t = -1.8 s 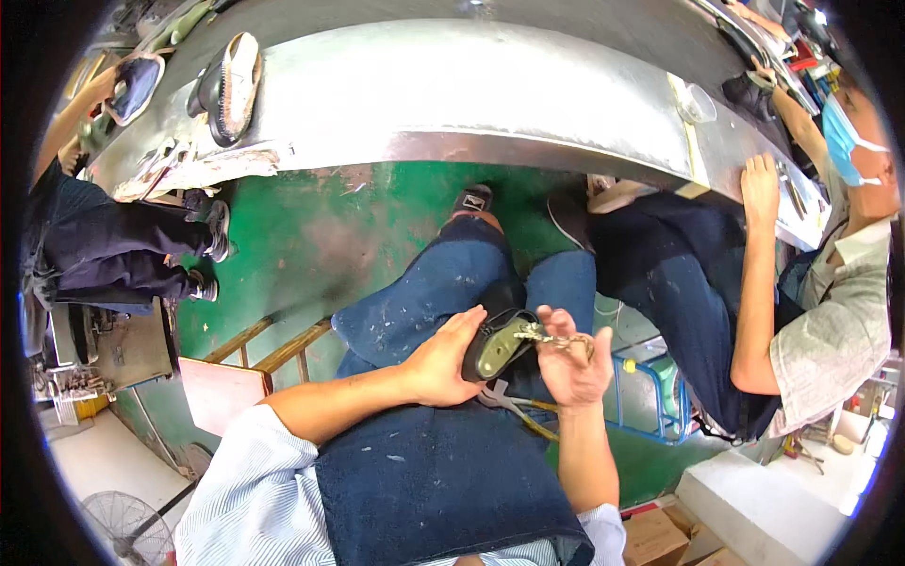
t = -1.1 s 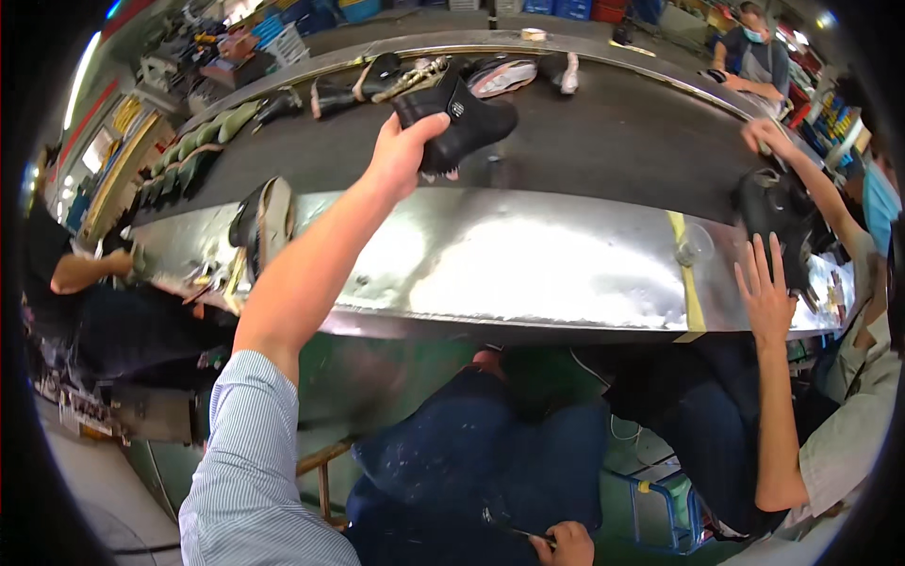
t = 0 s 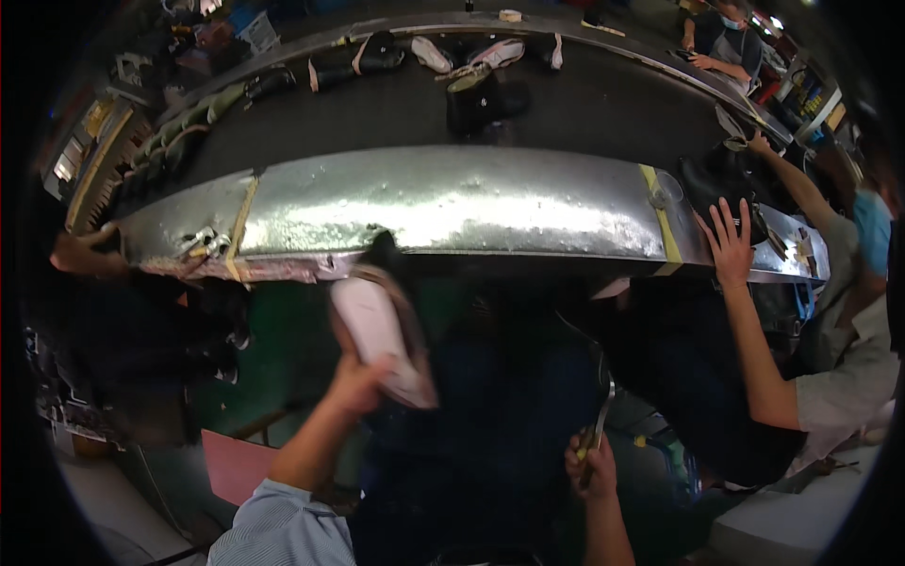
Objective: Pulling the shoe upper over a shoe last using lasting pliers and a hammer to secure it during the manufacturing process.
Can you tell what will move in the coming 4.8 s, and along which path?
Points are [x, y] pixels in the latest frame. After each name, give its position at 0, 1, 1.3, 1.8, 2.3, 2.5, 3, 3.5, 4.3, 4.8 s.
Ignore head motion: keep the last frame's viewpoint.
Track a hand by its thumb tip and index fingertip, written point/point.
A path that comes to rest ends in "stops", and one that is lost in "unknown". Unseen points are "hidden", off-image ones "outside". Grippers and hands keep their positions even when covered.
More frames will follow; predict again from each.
black ankle boot on a last: [382, 333] [507, 415] [504, 418] [507, 417] [510, 416] [517, 411] [526, 414] [490, 407] [473, 407] [477, 410]
yellow-handled lasting pliers: [597, 424] [546, 432] [551, 427] [546, 415] [556, 386] [578, 386] [567, 404] [609, 443] [545, 455] [575, 468]
left hand: [388, 359]/[377, 324] [521, 391]/[537, 351] [518, 396]/[534, 355] [527, 378]/[541, 351] [535, 374]/[542, 350] [512, 390]/[510, 367] [496, 429]/[515, 384] [476, 435]/[511, 372] [478, 449]/[505, 405] [485, 445]/[502, 402]
right hand: [590, 452]/[585, 431] [535, 473]/[531, 453] [548, 465]/[534, 463] [543, 451]/[547, 440] [554, 416]/[554, 416] [557, 422]/[559, 422] [541, 436]/[551, 416] [596, 470]/[596, 460] [546, 496]/[550, 498] [583, 510]/[582, 497]

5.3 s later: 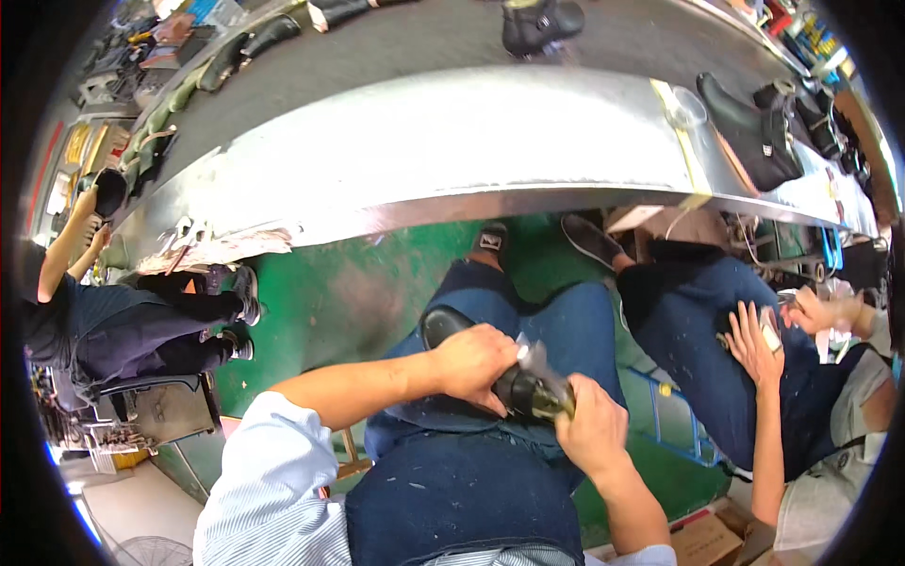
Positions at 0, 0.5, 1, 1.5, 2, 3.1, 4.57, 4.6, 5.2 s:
black ankle boot on a last: [495, 368] [543, 354] [549, 362] [551, 353] [558, 347] [562, 359] [551, 364] [551, 365] [560, 351]
yellow-handled lasting pliers: [549, 379] [627, 393] [570, 407] [563, 412] [588, 394] [564, 408] [572, 385] [574, 393] [609, 415]
left hand: [500, 408]/[510, 363] [530, 311]/[549, 342] [531, 415]/[510, 347] [532, 413]/[513, 345] [542, 419]/[526, 348] [528, 356]/[532, 340] [526, 395]/[516, 354] [526, 397]/[516, 353] [603, 304]/[589, 266]
right hand: [568, 407]/[572, 381] [608, 420]/[610, 414] [584, 433]/[590, 398] [573, 442]/[571, 412] [600, 427]/[598, 408] [574, 435]/[584, 414] [567, 415]/[571, 404] [567, 419]/[568, 407] [598, 434]/[589, 426]

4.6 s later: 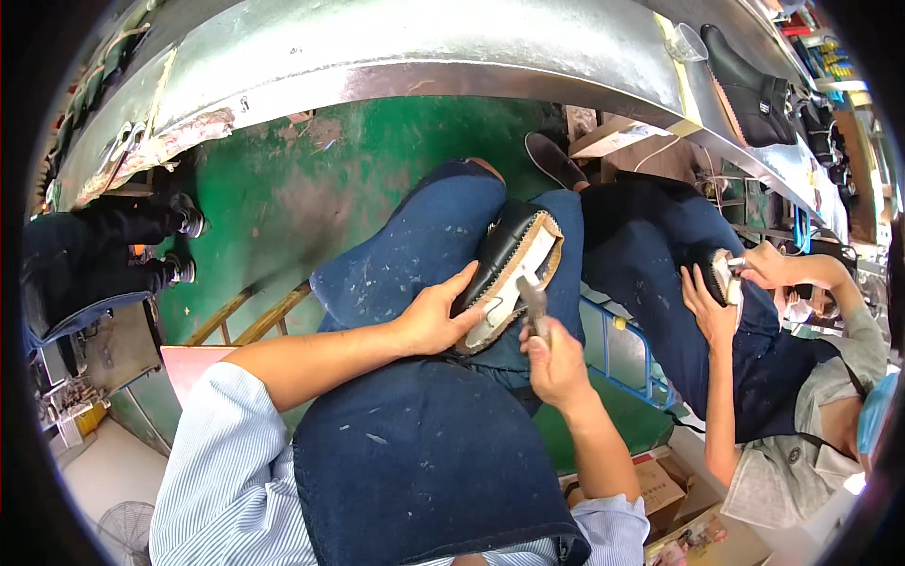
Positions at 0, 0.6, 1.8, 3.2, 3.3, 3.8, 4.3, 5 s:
black ankle boot on a last: [509, 276] [528, 255] [529, 275] [532, 265] [528, 263] [528, 264] [525, 266] [522, 254]
yellow-handled lasting pliers: [534, 308] [568, 338] [536, 323] [582, 243] [573, 242] [556, 289] [522, 324] [515, 321]
left hand: [481, 310]/[470, 260] [579, 208]/[565, 166] [524, 287]/[510, 231] [522, 276]/[553, 249] [520, 280]/[547, 242] [526, 270]/[507, 212] [532, 278]/[513, 238] [525, 260]/[506, 228]
right hand: [527, 336]/[527, 323] [557, 357]/[546, 349] [525, 348]/[532, 335] [584, 270]/[580, 283] [578, 274]/[578, 288] [554, 307]/[566, 303] [551, 358]/[558, 326] [517, 342]/[526, 325]

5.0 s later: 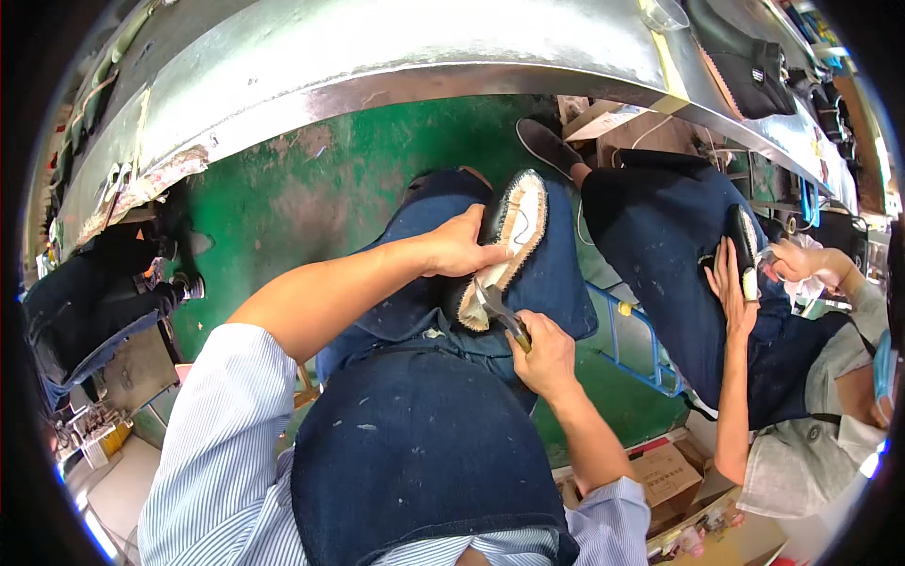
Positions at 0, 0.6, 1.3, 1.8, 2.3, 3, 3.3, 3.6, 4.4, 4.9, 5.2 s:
black ankle boot on a last: [506, 248] [517, 259] [516, 257] [512, 254] [470, 213] outside outside stops
black ankle boot on a last: hidden hidden hidden hidden outside outside outside outside [303, 97] [480, 311] [466, 253]
yellow-handled lasting pliers: [505, 316] [550, 343] [533, 284] [555, 230] [558, 296] [573, 249] [568, 246] [560, 242] [532, 226] [557, 277] [533, 285]
left hand: [509, 254]/[490, 221] [497, 303]/[481, 233] [493, 315]/[480, 226] [498, 311]/[487, 225] [487, 178]/[494, 161] outside outside outside [191, 106]/[203, 127] [404, 276]/[385, 269] [434, 178]/[431, 160]
right hand: [509, 337]/[516, 319] [540, 376]/[543, 375] [538, 304]/[547, 300] [557, 252]/[554, 274] [566, 306]/[541, 308] [581, 248]/[558, 261] [580, 227]/[559, 239] [579, 227]/[560, 247] [569, 223]/[519, 237] [551, 303]/[514, 294] [493, 344]/[503, 270]

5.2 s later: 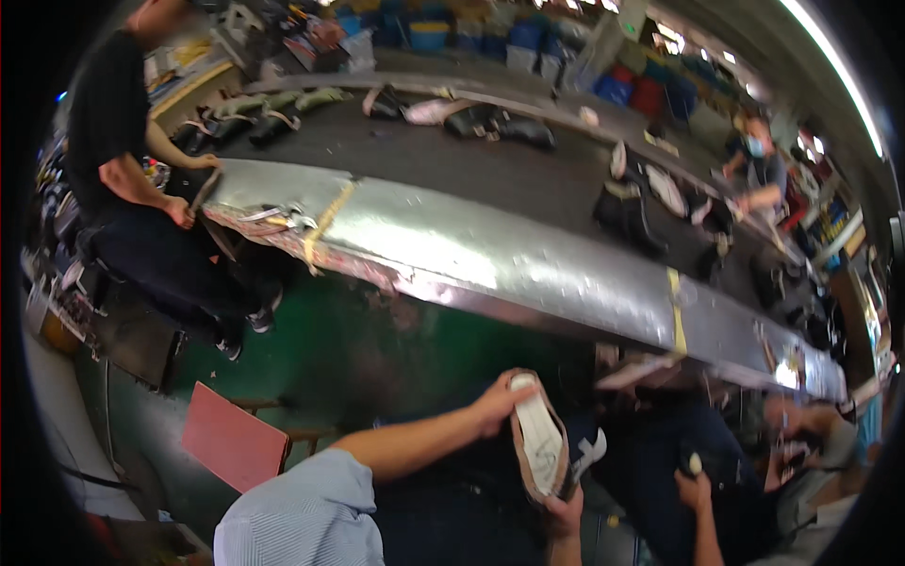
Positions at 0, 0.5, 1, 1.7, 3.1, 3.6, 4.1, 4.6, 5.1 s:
black ankle boot on a last: [539, 439] [539, 440] [539, 443] [535, 433] [539, 458] [539, 455] [537, 454] [529, 445] [527, 458]
yellow-handled lasting pliers: [581, 464] [578, 493] [563, 469] [557, 437] [577, 464] [568, 457] [568, 457] [583, 474] [581, 457]
left hand: [536, 384]/[528, 373] [556, 443]/[570, 405] [551, 436]/[569, 402] [521, 417]/[562, 388] [549, 458]/[574, 418] [541, 447]/[568, 411] [547, 445]/[565, 406] [570, 422]/[565, 410] [559, 427]/[564, 414]
right hand: [548, 496]/[558, 456] [556, 506]/[557, 501] [548, 488]/[544, 478] [549, 455]/[559, 445] [578, 463]/[559, 460] [559, 469]/[546, 467] [559, 465]/[553, 473] [574, 484]/[563, 480] [578, 458]/[562, 462]

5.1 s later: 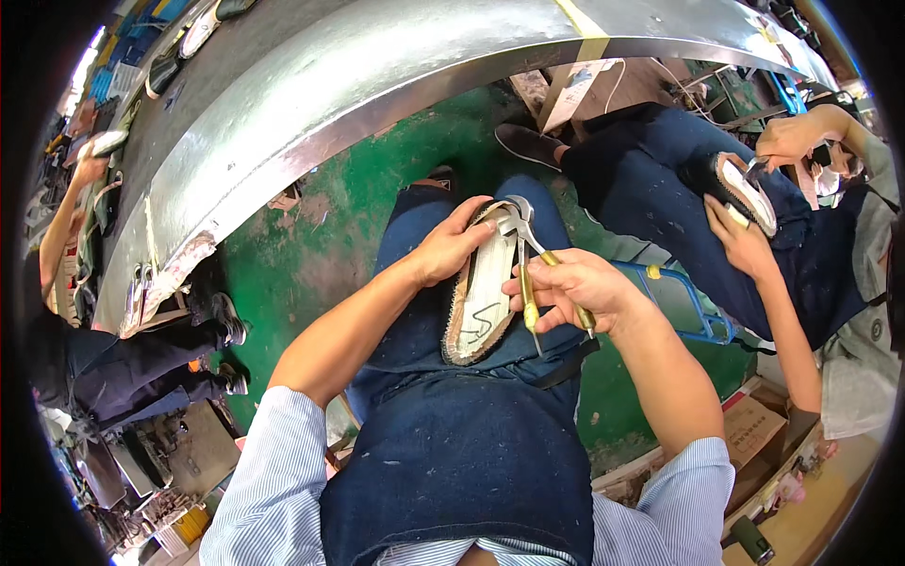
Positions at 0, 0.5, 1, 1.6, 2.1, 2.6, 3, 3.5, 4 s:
black ankle boot on a last: [484, 283] [482, 278] [485, 283] [485, 277] [489, 267] [472, 324] [471, 289] [503, 273] [485, 243]
yellow-handled lasting pliers: [533, 258] [531, 257] [514, 265] [517, 271] [571, 197] [514, 250] [493, 234] [530, 203] [583, 321]
left hand: [492, 225]/[495, 202] [487, 218]/[495, 198] [491, 269]/[500, 198] [498, 249]/[497, 201] [500, 316]/[489, 237] [495, 374]/[446, 269] [494, 348]/[460, 228] [495, 354]/[470, 239] [451, 144]/[472, 151]
right hand: [529, 263]/[514, 275] [527, 275]/[521, 278] [507, 263]/[487, 277] [513, 288]/[502, 289] [540, 240]/[536, 222] [489, 290]/[489, 248] [485, 342]/[480, 249] [521, 300]/[530, 206] [559, 332]/[560, 305]

